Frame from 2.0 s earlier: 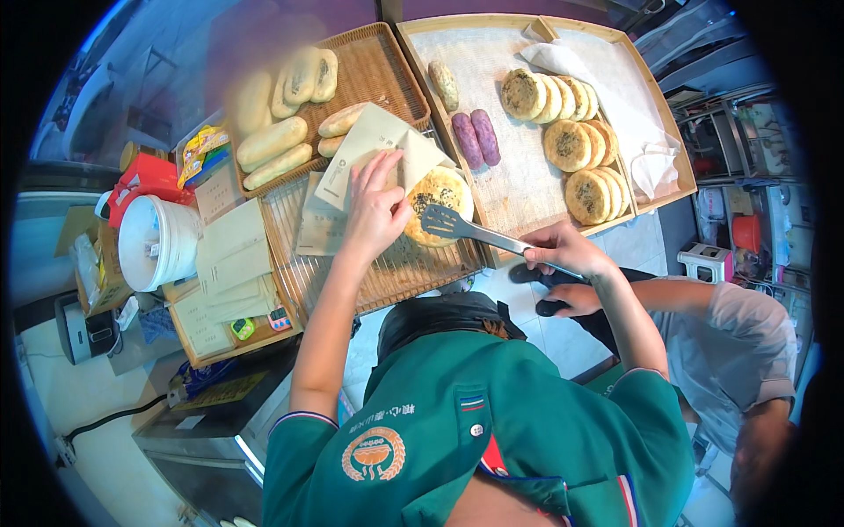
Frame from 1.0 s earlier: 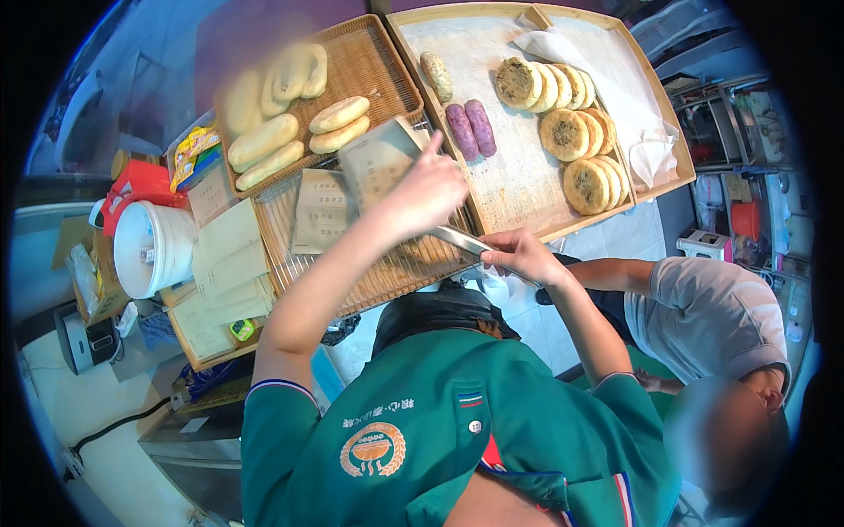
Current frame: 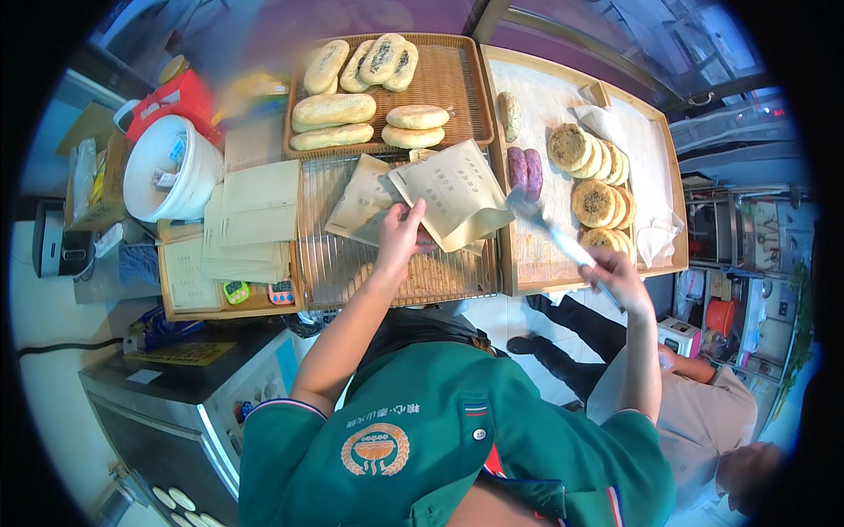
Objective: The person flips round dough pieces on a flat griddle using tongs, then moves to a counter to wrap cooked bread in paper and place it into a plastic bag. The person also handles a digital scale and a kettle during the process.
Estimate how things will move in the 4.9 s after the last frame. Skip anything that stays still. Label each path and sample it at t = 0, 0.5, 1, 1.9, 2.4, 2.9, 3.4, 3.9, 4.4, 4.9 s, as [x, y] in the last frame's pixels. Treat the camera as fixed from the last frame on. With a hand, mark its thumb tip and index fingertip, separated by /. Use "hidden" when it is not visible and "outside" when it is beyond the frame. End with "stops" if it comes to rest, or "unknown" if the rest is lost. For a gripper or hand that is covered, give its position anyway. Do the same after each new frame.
metal tongs: [564, 242] [442, 95] [458, 112] stops
printed paper bag: [451, 194] [458, 191] [487, 177] [372, 203] [358, 205] [628, 241] [668, 277] [678, 303] [672, 277] [658, 251]
printed paper bag: [364, 202] [364, 202] [364, 202] [358, 232] [334, 228] [650, 202] [664, 247] [662, 279] hidden hidden
printed paper bag: [411, 166] [411, 166] [411, 166] [411, 166] [411, 166] [411, 166] [411, 166] [411, 166] [454, 210] [436, 210]
left hand: [421, 201]/[422, 205] [450, 203]/[448, 206] [504, 211]/[487, 202] [361, 228]/[356, 221] [344, 230]/[346, 223] [618, 266]/[609, 222] [670, 276]/[655, 253] [494, 222]/[503, 183] [411, 230]/[413, 192] [396, 216]/[387, 221]
right hand: [579, 266]/[575, 262] [470, 115]/[482, 98] [514, 163]/[499, 166] [377, 184]/[381, 159] [375, 194]/[380, 181] [653, 282]/[646, 238] [678, 297]/[665, 281] [687, 321]/[679, 307] [686, 286]/[680, 281] [667, 258]/[666, 257]

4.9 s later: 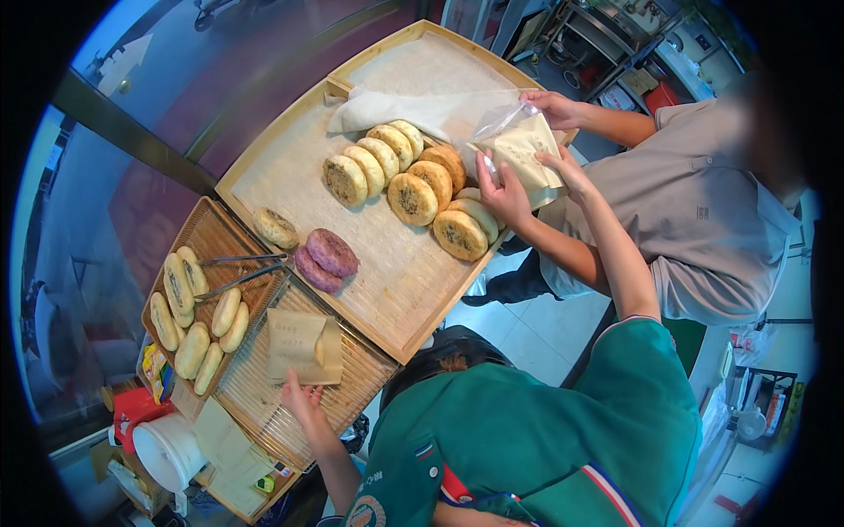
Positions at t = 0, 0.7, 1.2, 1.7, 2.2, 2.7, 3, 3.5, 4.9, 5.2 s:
printed paper bag: [525, 155] [498, 152] [506, 139] [499, 125] hidden hidden hidden hidden hidden hidden
printed paper bag: [303, 348] [302, 341] [303, 335] [419, 234] [524, 137] [521, 135] hidden hidden hidden hidden
left hand: [291, 369]/[294, 372] [290, 354]/[278, 349] [282, 358]/[283, 345] [387, 243]/[377, 225] [510, 123]/[506, 120] [516, 133]/[486, 113] [481, 240]/[481, 241] [376, 473]/[383, 454] [480, 489]/[486, 485] [468, 488]/[473, 486]
right hand: [537, 156]/[542, 147] [508, 156]/[525, 128] [521, 136]/[524, 130] [503, 131]/[522, 107] [529, 118]/[523, 121] [540, 119]/[536, 120] [497, 95]/[507, 77] [414, 424]/[390, 428] [399, 348]/[399, 346] [382, 408]/[380, 403]

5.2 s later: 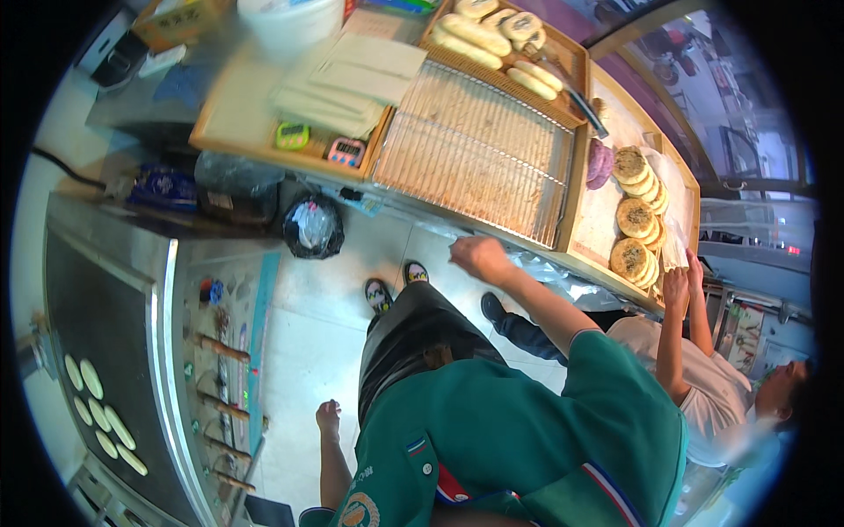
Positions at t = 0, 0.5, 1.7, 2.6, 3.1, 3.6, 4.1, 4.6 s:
metal tongs: [570, 90] [553, 77] [395, 185] [235, 441] [175, 431] [129, 415] [123, 410] [136, 412]
oval dough piece: [119, 427] [119, 427] [119, 427] [119, 427] [119, 427] [119, 432] [131, 442] [125, 444]
oven rack drawer with wooden handle: [227, 449] [227, 449] [227, 449] [227, 449] [227, 449] [227, 449] [227, 449] [259, 475]
left hand: [332, 399]/[336, 403] [326, 379]/[330, 381] outside/[522, 526] [376, 475]/[379, 474] [339, 466]/[340, 463] [347, 458]/[351, 457] [315, 464]/[318, 463] [250, 457]/[252, 456]
right hand: [457, 254]/[462, 250] [562, 107]/[575, 98] [415, 218]/[410, 214] [269, 446]/[260, 427] [192, 434]/[185, 421] [132, 413]/[139, 412] [123, 395]/[112, 405] [136, 415]/[144, 410]

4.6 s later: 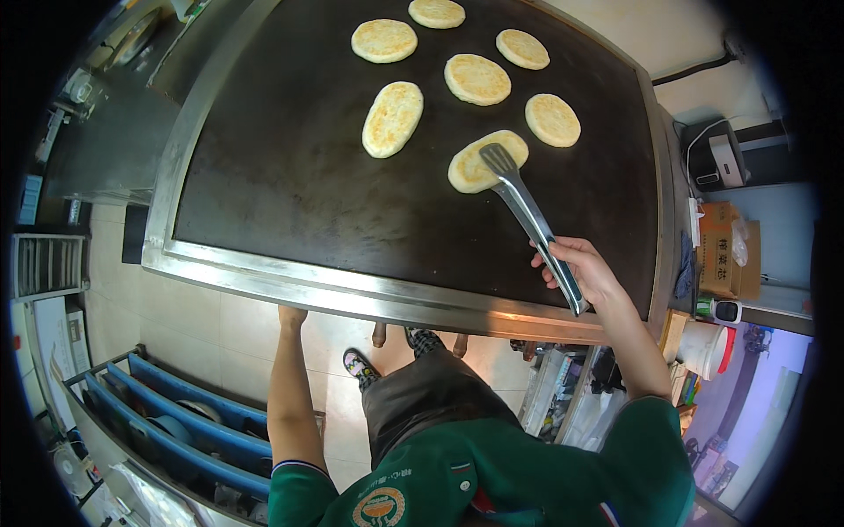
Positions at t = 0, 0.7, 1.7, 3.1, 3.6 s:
metal tongs: [531, 221] [343, 361] [416, 161] [576, 168] [514, 119]
oval dough piece: [488, 161] [282, 347] [282, 282] hidden hidden
oval dough piece: [392, 119] [392, 119] [370, 112] hidden hidden
round dough piece: [553, 120] [553, 120] [553, 120] [548, 115] [466, 248]
oven rack drawer with wooden handle: [291, 314] [295, 369] [303, 369] [295, 316] [303, 325]
left hand: [309, 292]/[304, 289] [314, 433]/[308, 435] [313, 456]/[303, 447] [309, 318]/[302, 329] [305, 296]/[290, 286]
right hand: [549, 241]/[534, 242] [361, 380]/[360, 384] [428, 175]/[420, 177] [583, 183]/[572, 186] [528, 130]/[518, 140]

